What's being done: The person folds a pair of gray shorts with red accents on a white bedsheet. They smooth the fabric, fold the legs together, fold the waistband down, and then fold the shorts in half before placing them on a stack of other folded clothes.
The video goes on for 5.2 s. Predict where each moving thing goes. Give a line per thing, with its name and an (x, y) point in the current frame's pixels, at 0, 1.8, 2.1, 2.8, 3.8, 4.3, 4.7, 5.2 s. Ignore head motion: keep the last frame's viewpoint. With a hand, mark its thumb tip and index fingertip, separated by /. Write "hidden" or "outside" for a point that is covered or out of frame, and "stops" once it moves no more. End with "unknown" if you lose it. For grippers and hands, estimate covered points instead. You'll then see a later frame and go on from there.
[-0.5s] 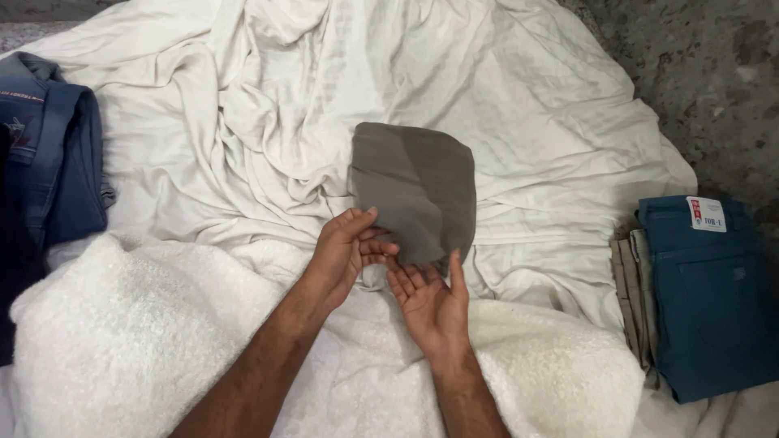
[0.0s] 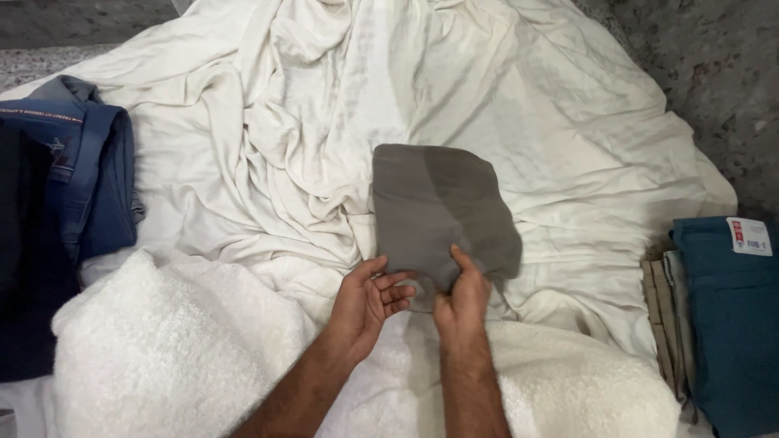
folded gray shorts: (443, 219) hidden outside outside outside outside outside outside
left hand: (379, 258)/(390, 269) (463, 295)/(576, 307) (509, 359)/(511, 369) (567, 347)/(544, 323) (527, 356)/(501, 343) (575, 366)/(552, 351) (555, 356)/(537, 358) (558, 365)/(521, 346)

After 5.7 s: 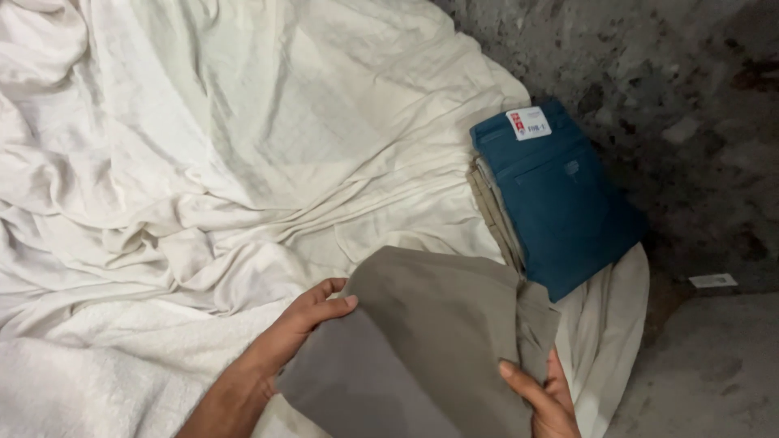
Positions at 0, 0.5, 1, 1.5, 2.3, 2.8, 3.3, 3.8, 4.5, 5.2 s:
folded gray shorts: (424, 350) (542, 246) (570, 166) (571, 158) (564, 160) (549, 185) (545, 184) (553, 174) stops
left hand: (356, 296)/(363, 286) (482, 203)/(476, 169) (550, 110)/(543, 80) (551, 149)/(564, 120) (512, 187)/(527, 150) (285, 232)/(284, 218) (282, 216)/(276, 209) (510, 169)/(522, 139) (510, 171)/(521, 138) (351, 219)/(339, 225)
right hand: (512, 363)/(523, 328) (606, 272)/(584, 269) (639, 237)/(636, 209) (576, 159)/(597, 135) (575, 226)/(622, 213) (585, 215)/(610, 201) (630, 152)/(632, 152) (579, 104)/(582, 104) (595, 152)/(628, 143) (379, 223)/(386, 216)

